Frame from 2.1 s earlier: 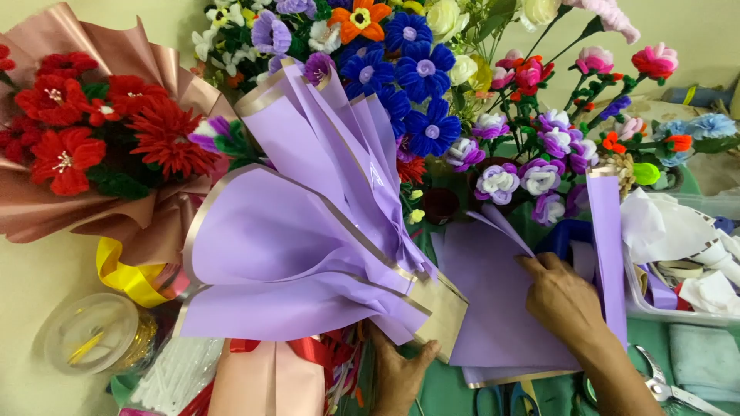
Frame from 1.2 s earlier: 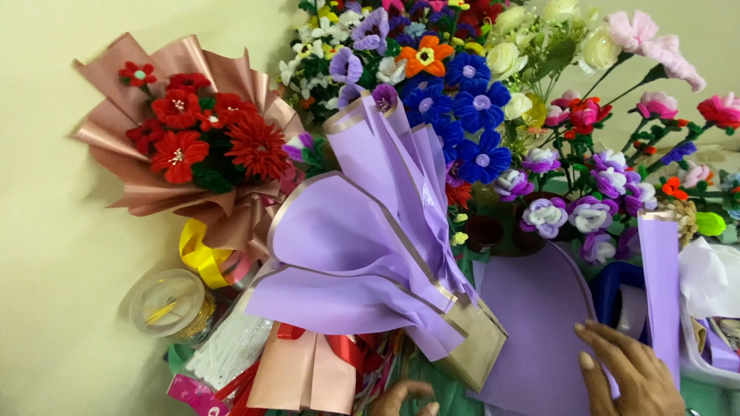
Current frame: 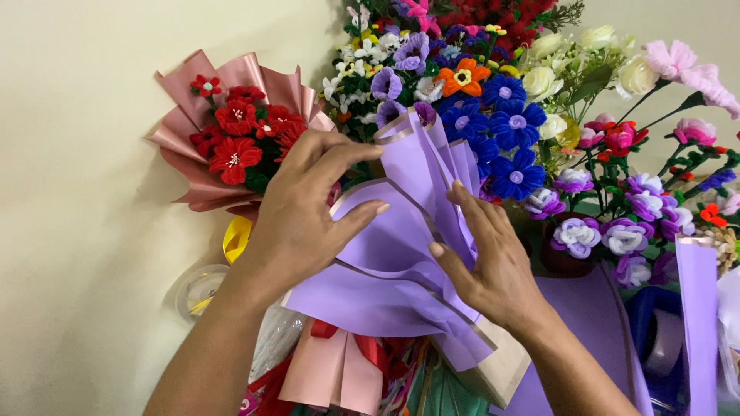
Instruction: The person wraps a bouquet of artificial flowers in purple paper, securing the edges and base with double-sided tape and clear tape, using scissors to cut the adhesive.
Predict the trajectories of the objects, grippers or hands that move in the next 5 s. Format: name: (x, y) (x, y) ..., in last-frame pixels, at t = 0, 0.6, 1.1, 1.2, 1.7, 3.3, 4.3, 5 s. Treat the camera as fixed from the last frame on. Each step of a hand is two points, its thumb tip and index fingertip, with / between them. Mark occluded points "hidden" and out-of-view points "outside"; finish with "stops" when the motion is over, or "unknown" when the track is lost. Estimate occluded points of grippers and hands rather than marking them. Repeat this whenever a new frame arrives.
pleated purple paper sheet: (698, 321) (698, 321) (698, 321) (698, 321) (698, 321) (698, 321) outside outside
left hand: (384, 206)/(381, 152) (389, 195)/(376, 188) (352, 312)/(339, 252) (346, 322)/(338, 261) (340, 294)/(332, 274) (488, 392)/(575, 394) outside outside
right hand: (435, 246)/(452, 184) (423, 229)/(426, 206) (421, 229)/(430, 234) (421, 229)/(431, 235) (421, 229)/(433, 235) outside/(534, 390) outside outside

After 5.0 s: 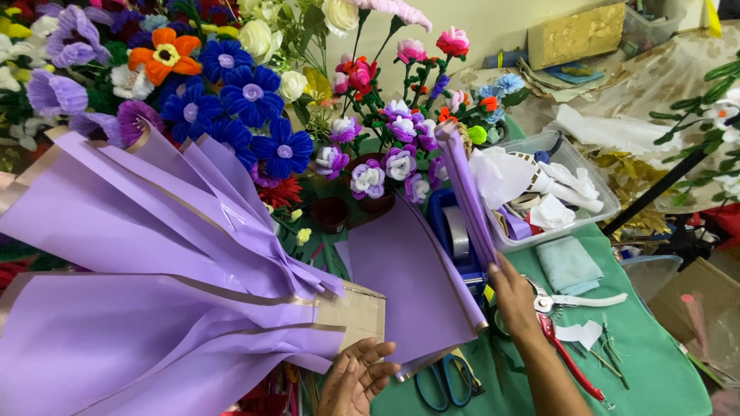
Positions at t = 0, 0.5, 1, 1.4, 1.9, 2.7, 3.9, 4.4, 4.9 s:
flat purple paper sheet: (407, 280) (407, 280) (407, 280) (410, 274) (389, 264) stops
pleated purple paper sheet: (467, 199) (475, 181) (449, 176) stops
blue-handled scissors: (443, 374) (443, 374) (443, 374) (443, 374) (443, 374) (438, 334) (563, 308) (524, 276) (524, 276)
yellow utility knife: (467, 370) (467, 370) (467, 370) (467, 370) (467, 370) (467, 370) (467, 370) (467, 370) (489, 342)
left hand: (353, 359)/(373, 343) (357, 365)/(373, 348) (364, 372)/(376, 355) (418, 381)/(424, 361) (432, 366)/(402, 320) (428, 366)/(392, 321) (432, 369)/(390, 323) (429, 366)/(388, 323) (429, 364)/(388, 319)
right hand: (492, 267)/(488, 249) (484, 243)/(470, 251) (510, 280)/(507, 250) (481, 327)/(463, 323) (446, 347)/(454, 326) (443, 370)/(443, 316) (581, 351)/(563, 302) (503, 325)/(493, 300) (504, 364)/(488, 327)

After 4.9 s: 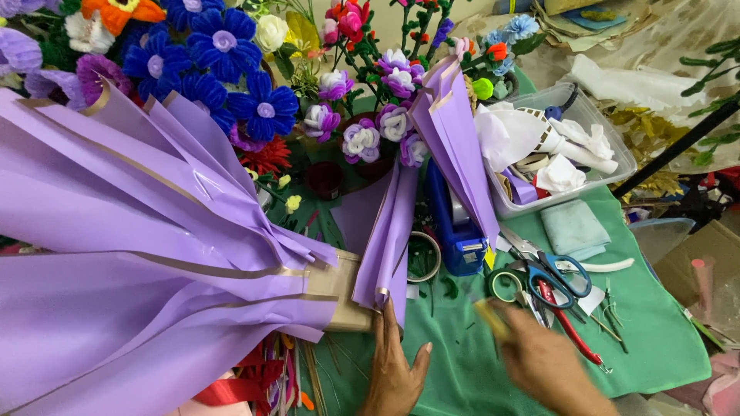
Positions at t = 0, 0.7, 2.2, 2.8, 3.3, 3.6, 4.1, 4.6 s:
flat purple paper sheet: (382, 237) (374, 229) (402, 240) stops
blue-handled scissors: (541, 263) (541, 263) (541, 263) (541, 263) (541, 263) (541, 263) (523, 240) (529, 237)
yellow utility knife: (494, 322) (509, 260) stops
white double-sided tape roll: (420, 257) (412, 256) (422, 349) (414, 346) (433, 343) (445, 349) (433, 348) (426, 347)
left hand: (429, 343)/(386, 297) (428, 343)/(386, 298) (402, 325)/(409, 304) (405, 330)/(396, 289) (445, 350)/(422, 300) (442, 349)/(430, 304) (429, 348)/(418, 300) (426, 347)/(405, 296)
right hand: (508, 342)/(492, 304) (436, 287)/(434, 285) (432, 316)/(430, 332) (423, 314)/(424, 318) (428, 306)/(429, 309) (436, 306)/(432, 303) (524, 256)/(525, 241) (547, 254)/(553, 247)

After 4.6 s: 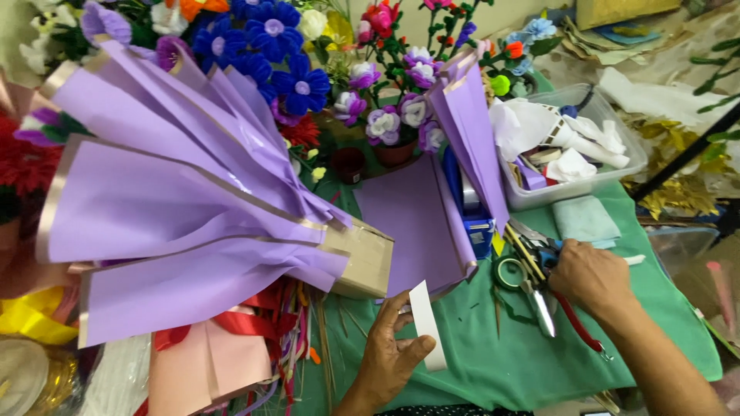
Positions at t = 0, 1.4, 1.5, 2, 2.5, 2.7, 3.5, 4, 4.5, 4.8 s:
blue-handled scissors: (546, 247) (503, 309) (502, 311) (497, 305) (494, 312) stops
white double-sided tape roll: (428, 333) (405, 337) (407, 338) (407, 342) (409, 345) (410, 345) (411, 348) stops
left hand: (429, 335)/(414, 289) (410, 349)/(402, 294) (411, 351)/(403, 295) (413, 356)/(404, 295) (414, 357)/(406, 299) (415, 359)/(407, 298) (416, 362)/(411, 303) stops
right hand: (563, 265)/(571, 260) (529, 342)/(525, 309) (525, 341)/(523, 309) (524, 337)/(523, 308) (514, 340)/(524, 316) (512, 340)/(517, 321) (516, 339)/(521, 321) stops

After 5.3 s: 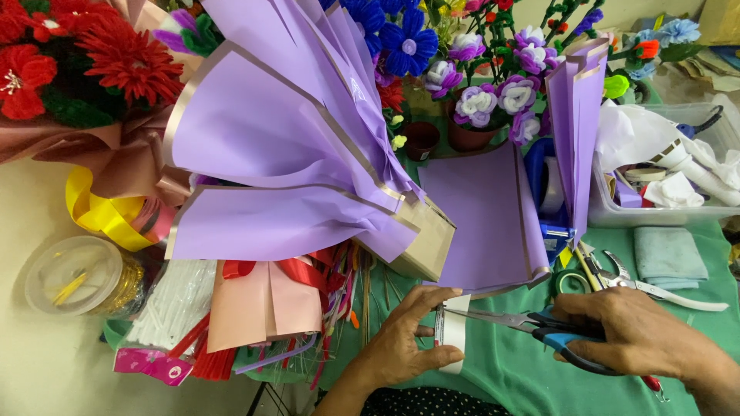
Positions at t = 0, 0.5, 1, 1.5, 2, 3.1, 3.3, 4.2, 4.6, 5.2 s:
purple-wrapped bouquet: (303, 144) (303, 144) (303, 144) (303, 144) (303, 144) (303, 144) (303, 144) (303, 144) (330, 166) (339, 192)
blue-handled scissors: (534, 326) (517, 324) (511, 324) (514, 327) (518, 329) (483, 314) hidden hidden hidden hidden
white double-sided tape roll: (450, 335) (439, 322) (437, 325) (436, 317) (445, 314) (397, 326) (400, 334) (411, 338) (411, 338) hidden
left hand: (459, 352)/(461, 293) (447, 344)/(444, 289) (441, 303)/(438, 302) (429, 290)/(429, 286) (456, 326)/(441, 301) (405, 333)/(392, 285) (397, 341)/(393, 294) (304, 320)/(271, 255) (292, 136)/(282, 67) (319, 143)/(294, 1)
right hand: (556, 355)/(567, 338) (533, 348)/(556, 333) (531, 345)/(546, 333) (529, 349)/(538, 341) (521, 352)/(529, 346) (473, 285)/(469, 264) (415, 290)/(400, 268) (410, 276)/(418, 280) (442, 184)/(444, 181) (397, 211)/(401, 214)

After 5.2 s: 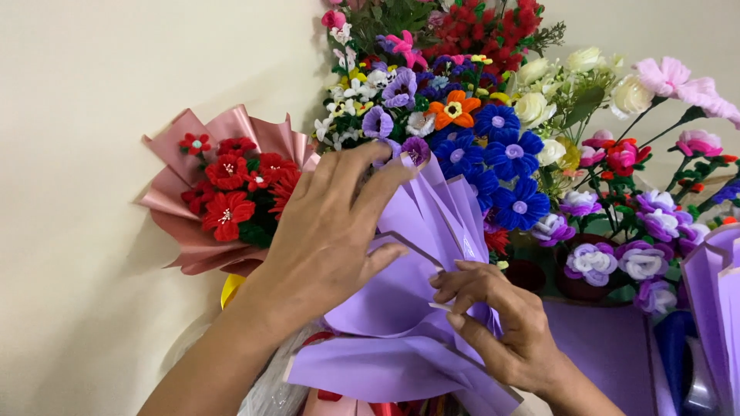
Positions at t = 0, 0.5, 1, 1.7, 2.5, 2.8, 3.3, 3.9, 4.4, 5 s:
purple-wrapped bouquet: (410, 289) (412, 298) (411, 296) (411, 301) (412, 304) (413, 307) stops
left hand: (402, 252)/(401, 177) (419, 270)/(434, 244) (398, 257)/(395, 265) (387, 312)/(394, 290) (392, 354)/(406, 301) (399, 302)/(398, 300) (392, 312)/(386, 244) (398, 266)/(394, 223) (403, 310)/(400, 211) (403, 286)/(392, 205)
right hand: (453, 313)/(455, 316) (461, 322)/(455, 331) (467, 332)/(467, 337) (456, 263)/(453, 264) (452, 264)/(442, 270) (453, 265)/(435, 271) (450, 267)/(426, 274) (451, 268)/(422, 274) (449, 269)/(422, 275) (451, 267)/(429, 269)

